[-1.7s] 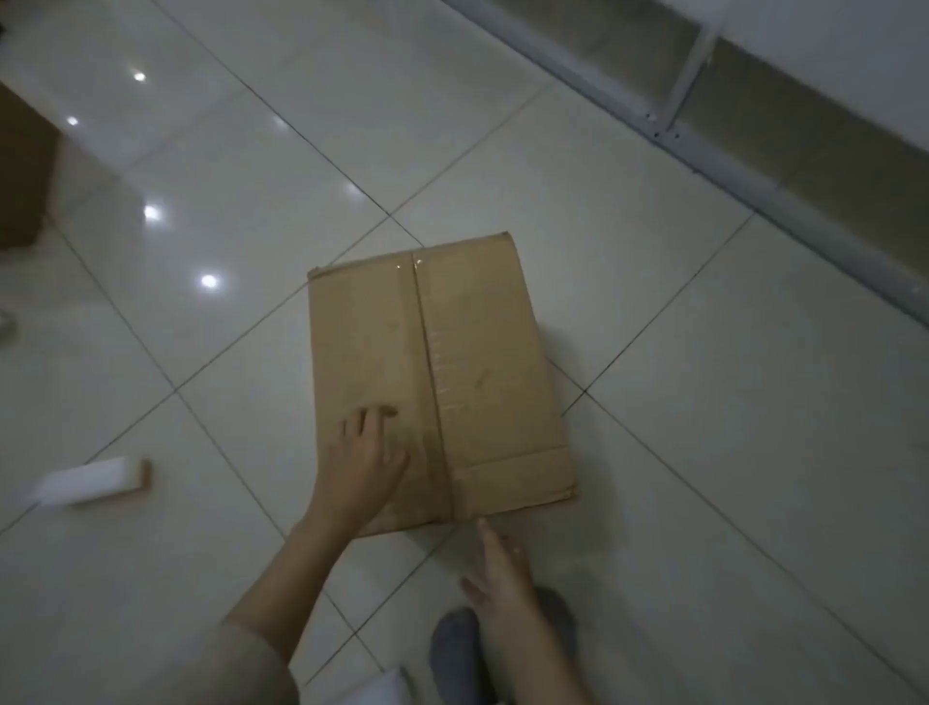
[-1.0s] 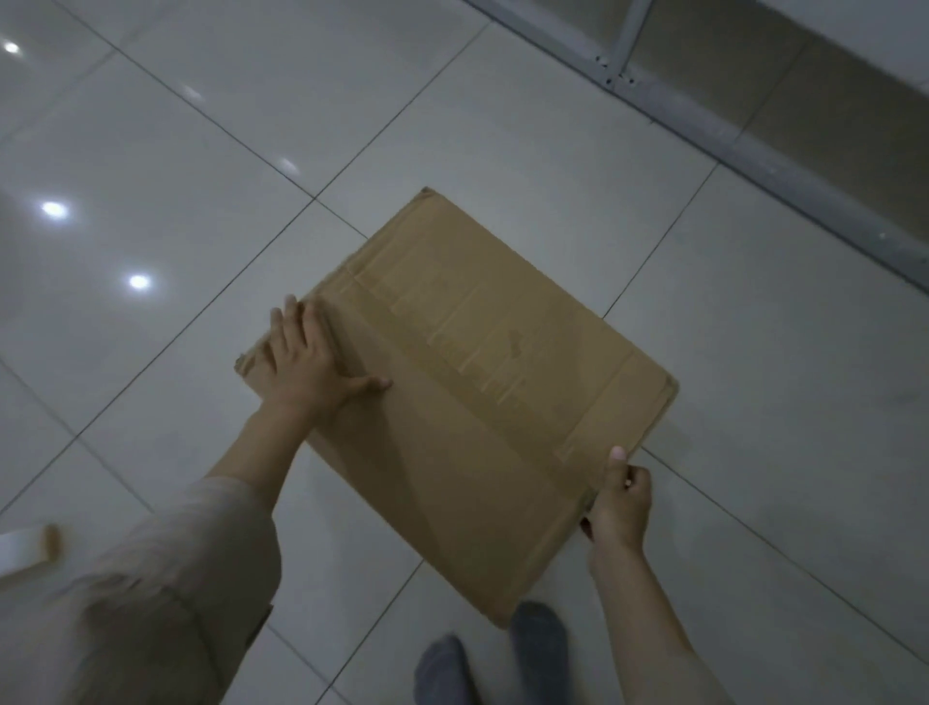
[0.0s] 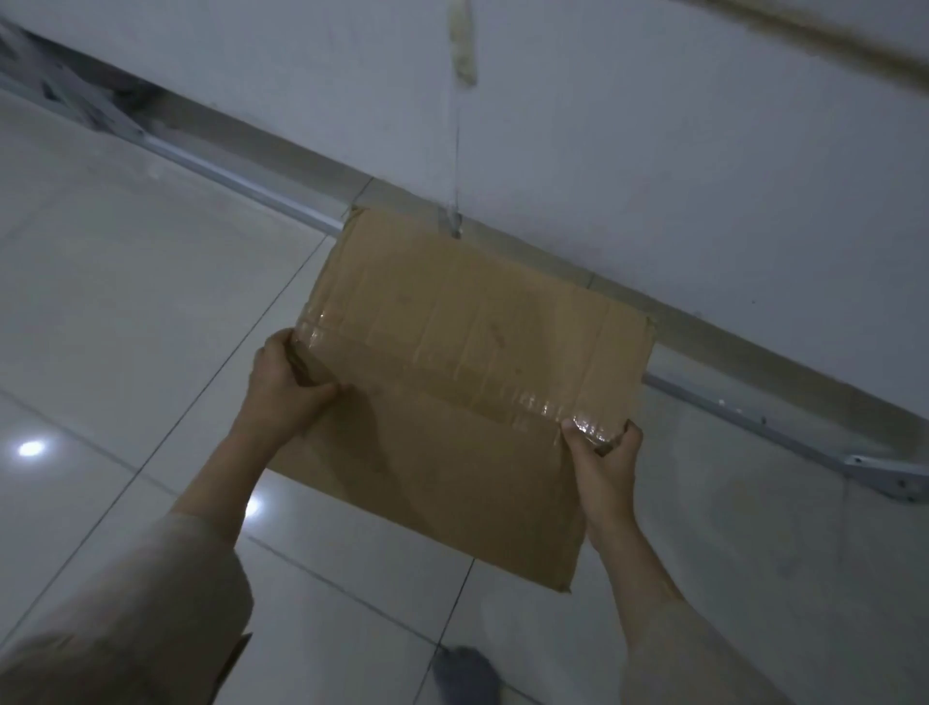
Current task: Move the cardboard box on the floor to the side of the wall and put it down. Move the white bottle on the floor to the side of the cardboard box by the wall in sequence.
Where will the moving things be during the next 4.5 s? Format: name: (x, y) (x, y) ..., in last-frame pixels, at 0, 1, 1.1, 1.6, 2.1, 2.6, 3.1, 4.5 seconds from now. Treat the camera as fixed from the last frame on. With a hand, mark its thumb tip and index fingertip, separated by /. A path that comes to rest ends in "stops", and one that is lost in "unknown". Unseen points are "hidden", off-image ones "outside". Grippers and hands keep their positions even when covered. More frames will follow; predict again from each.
brown cardboard box with printed symbols: (464, 400) (491, 336) stops
left hand: (351, 381)/(300, 329) (343, 387)/(340, 369) (274, 400)/(276, 380) outside unknown
right hand: (569, 418)/(609, 408) (499, 405)/(499, 365) (442, 402)/(435, 367) outside outside outside outside outside

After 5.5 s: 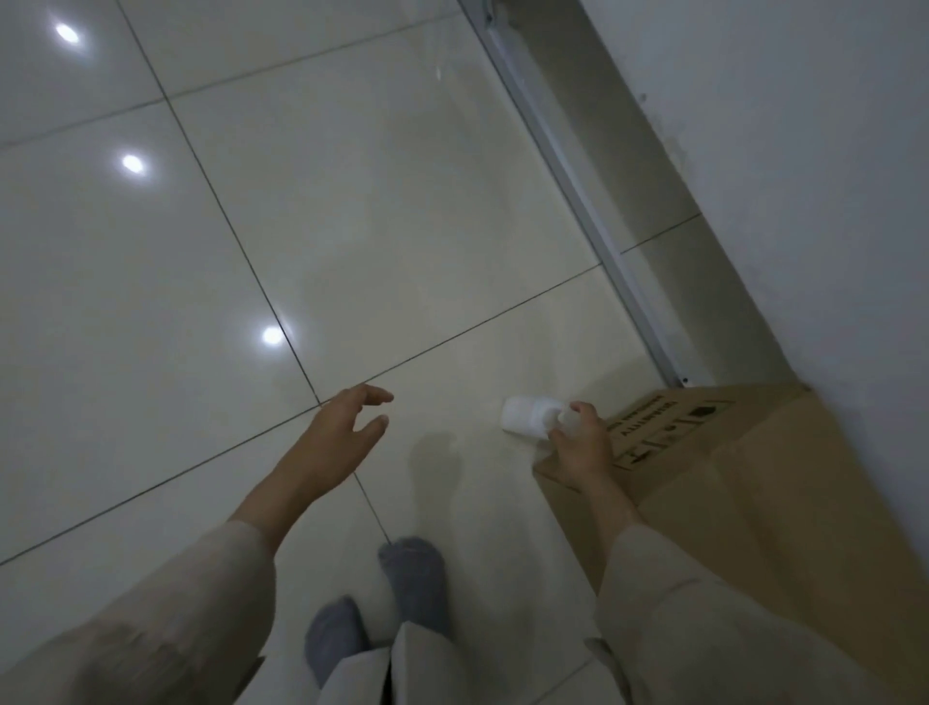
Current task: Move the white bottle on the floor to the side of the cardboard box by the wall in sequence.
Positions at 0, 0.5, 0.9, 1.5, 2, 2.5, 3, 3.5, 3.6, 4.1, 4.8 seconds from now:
white pump bottle with yellowish base: outside outside outside outside outside outside hidden outside outside (543, 315) (563, 380)
left hand: (384, 411)/(390, 391) (152, 388)/(174, 358) outside outside outside outside unknown
right hand: (550, 427)/(562, 414) (371, 402)/(369, 371) outside outside outside outside unknown

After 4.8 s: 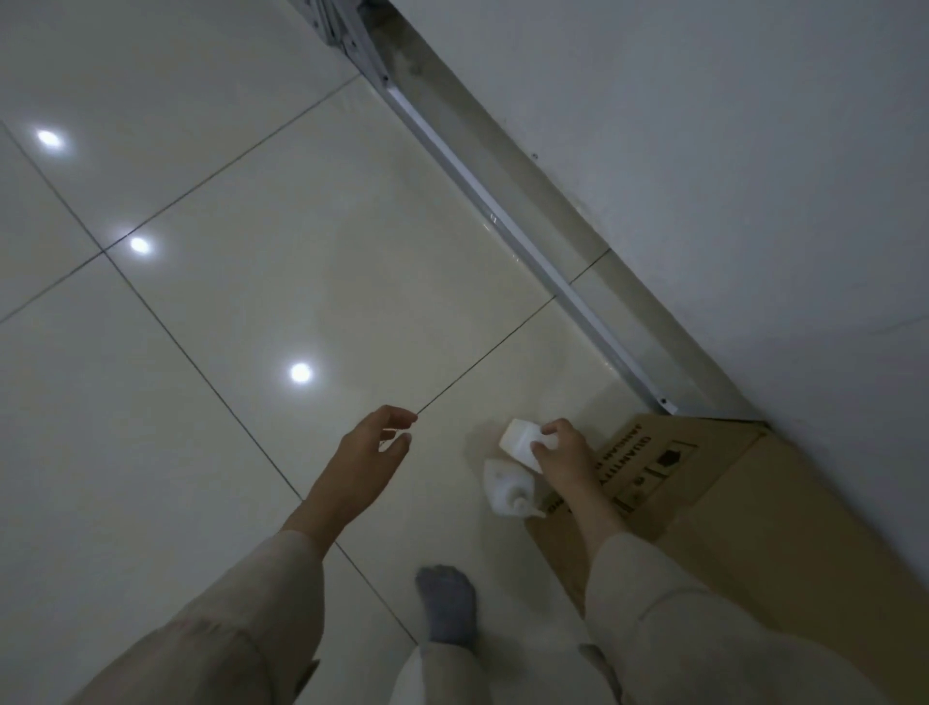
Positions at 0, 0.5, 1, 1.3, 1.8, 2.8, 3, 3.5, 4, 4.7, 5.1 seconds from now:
translucent white pump bottle: outside outside outside outside outside outside outside outside (251, 345) (467, 440) (467, 439)
left hand: (406, 430)/(417, 419) (149, 432)/(171, 412) outside outside outside outside outside unknown
right hand: (539, 445)/(543, 435) (290, 428)/(281, 414) outside outside outside outside unknown

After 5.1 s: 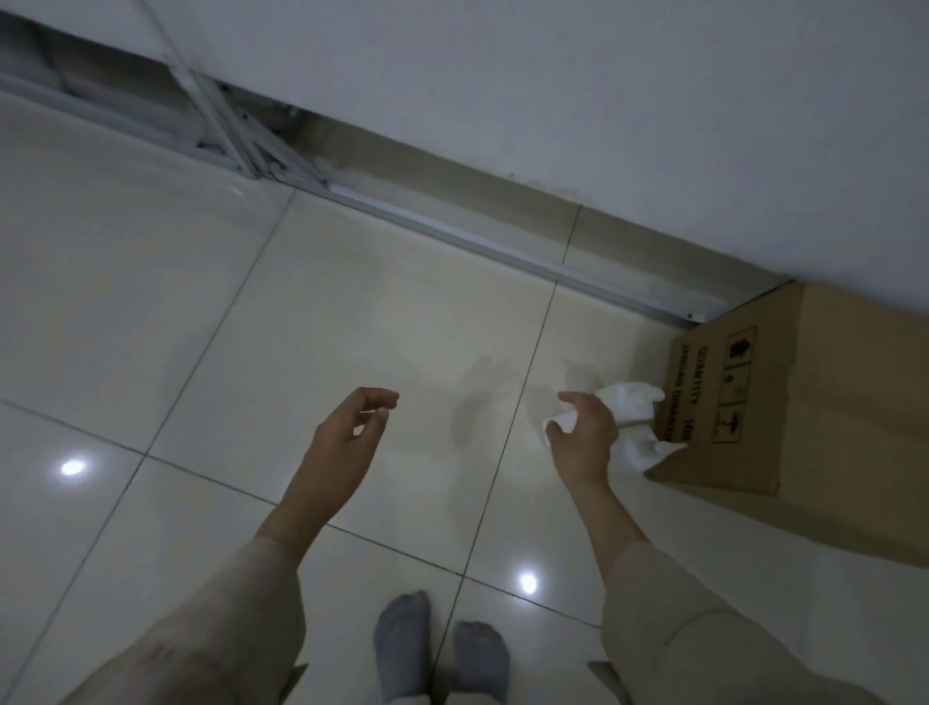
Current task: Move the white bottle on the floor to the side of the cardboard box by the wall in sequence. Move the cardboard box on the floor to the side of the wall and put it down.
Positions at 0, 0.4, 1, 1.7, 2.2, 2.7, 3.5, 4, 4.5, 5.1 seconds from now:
brown cardboard box with split taped seam: outside outside outside outside outside outside outside (369, 282) (422, 291) (474, 307)
left hand: (379, 408)/(397, 401) (129, 548)/(147, 529) outside unknown
right hand: (544, 428)/(549, 402) (325, 472)/(302, 462) outside outside outside outside outside (383, 355)/(401, 352) (423, 362)/(460, 346) outside

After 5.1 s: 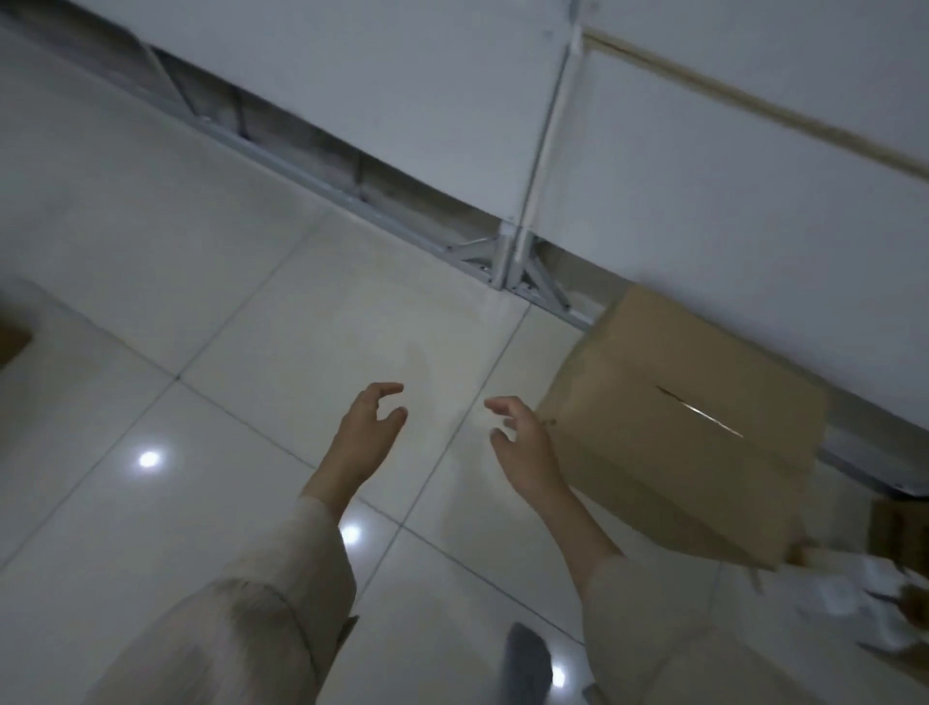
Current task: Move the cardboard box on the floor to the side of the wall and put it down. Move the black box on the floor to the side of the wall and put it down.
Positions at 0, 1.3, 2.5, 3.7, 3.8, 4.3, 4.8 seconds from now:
black case with green latch: outside outside outside (198, 313) (261, 300) (408, 324) (433, 350)
left hand: (402, 404)/(402, 382) outside outside (130, 272)/(107, 271) (195, 256)/(171, 250) (380, 278)/(364, 262) (405, 321)/(396, 304)
right hand: (499, 439)/(484, 409) outside outside (220, 281)/(264, 300) (281, 275)/(317, 295) (431, 318)/(444, 330) (453, 349)/(463, 356)

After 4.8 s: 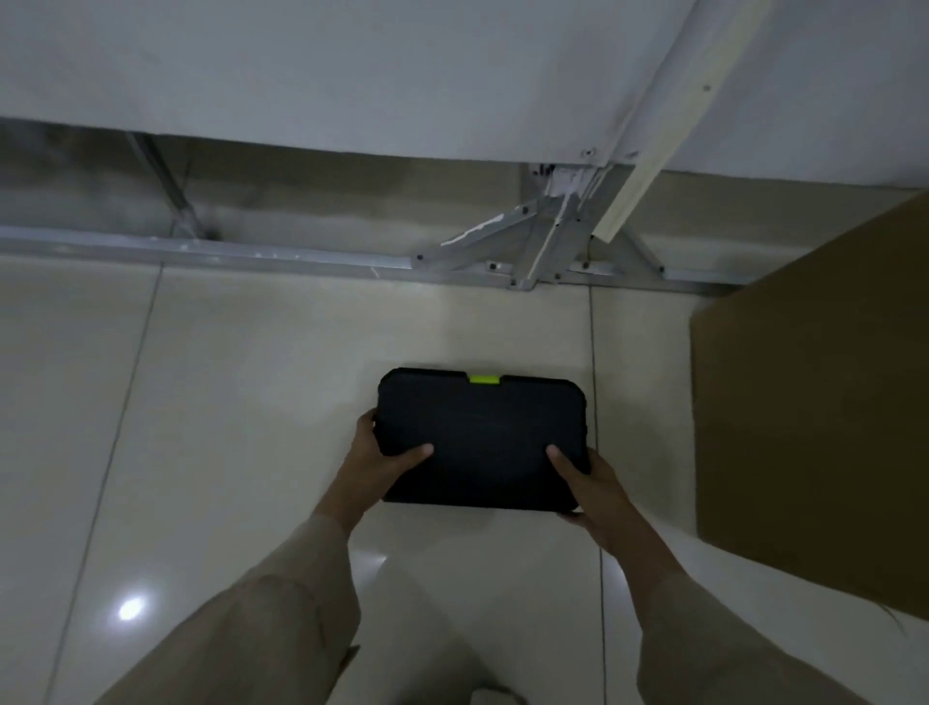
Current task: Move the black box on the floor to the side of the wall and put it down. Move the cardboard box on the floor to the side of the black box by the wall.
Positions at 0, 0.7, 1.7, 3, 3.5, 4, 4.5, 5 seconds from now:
black case with green latch: (482, 440) (494, 404) stops
brown cardboard box with clear tape: outside outside outside outside outside outside (251, 688) (114, 359)

